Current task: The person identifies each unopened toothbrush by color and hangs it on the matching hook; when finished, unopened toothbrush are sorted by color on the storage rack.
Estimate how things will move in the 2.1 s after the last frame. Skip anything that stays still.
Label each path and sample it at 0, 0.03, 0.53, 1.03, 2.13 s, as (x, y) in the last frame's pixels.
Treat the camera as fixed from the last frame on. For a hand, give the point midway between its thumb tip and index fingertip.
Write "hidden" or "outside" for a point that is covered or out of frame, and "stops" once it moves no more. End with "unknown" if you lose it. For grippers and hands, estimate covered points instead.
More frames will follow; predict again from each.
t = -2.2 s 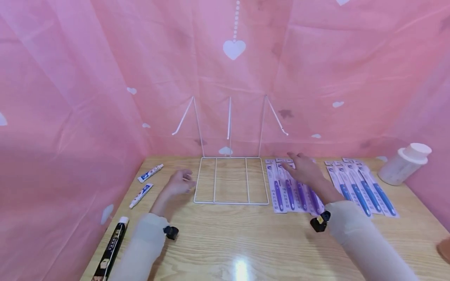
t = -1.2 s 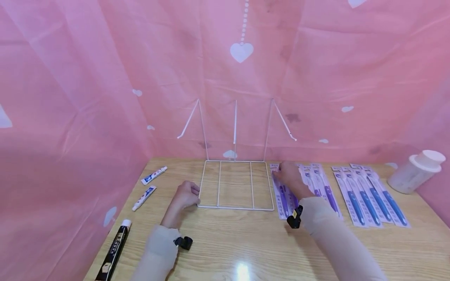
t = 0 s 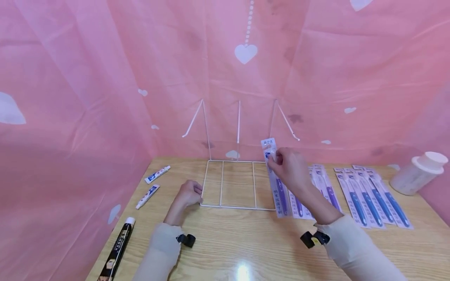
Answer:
packaged purple toothbrush: (275, 177) (274, 176) (259, 169) (252, 169) (238, 136)
right hand: (280, 160) (280, 159) (264, 155) (256, 154) (247, 123)

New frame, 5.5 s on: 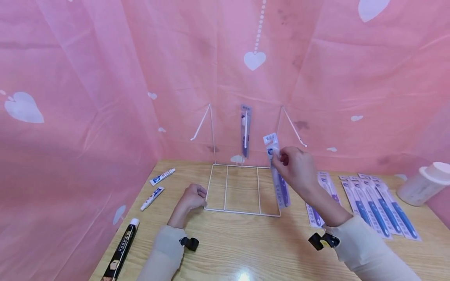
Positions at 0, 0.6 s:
packaged purple toothbrush: (277, 171) (262, 171)
right hand: (284, 158) (270, 160)

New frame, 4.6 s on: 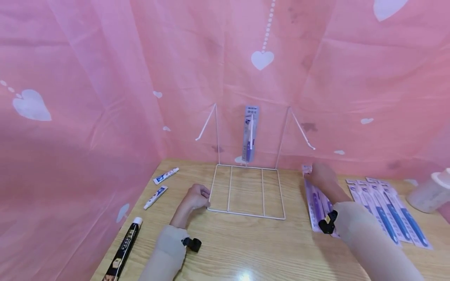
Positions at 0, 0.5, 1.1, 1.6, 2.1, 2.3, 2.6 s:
packaged purple toothbrush: (314, 198) (296, 180) (277, 177) (265, 178) (256, 176) (252, 169) (248, 155)
right hand: (317, 174) (303, 164) (284, 161) (271, 163) (263, 160) (261, 154) (258, 141)

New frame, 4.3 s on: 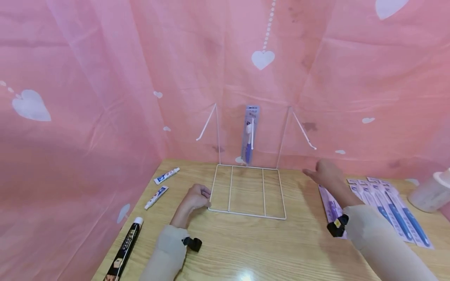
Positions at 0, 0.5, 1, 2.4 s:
packaged purple toothbrush: (330, 205) (330, 206) (329, 205) (285, 174)
right hand: (318, 173) (332, 186) (331, 186) (290, 159)

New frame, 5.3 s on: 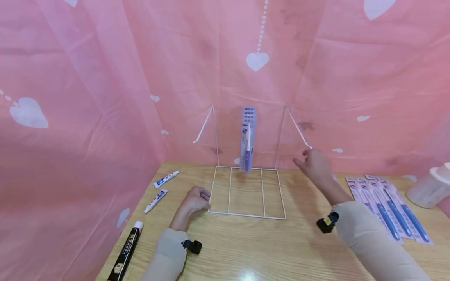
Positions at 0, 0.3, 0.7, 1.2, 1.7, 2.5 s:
packaged purple toothbrush: hidden (340, 201) (338, 200) (337, 200) (325, 185) (279, 176)
right hand: (306, 157) (338, 174) (342, 185) (341, 183) (328, 168) (285, 163)

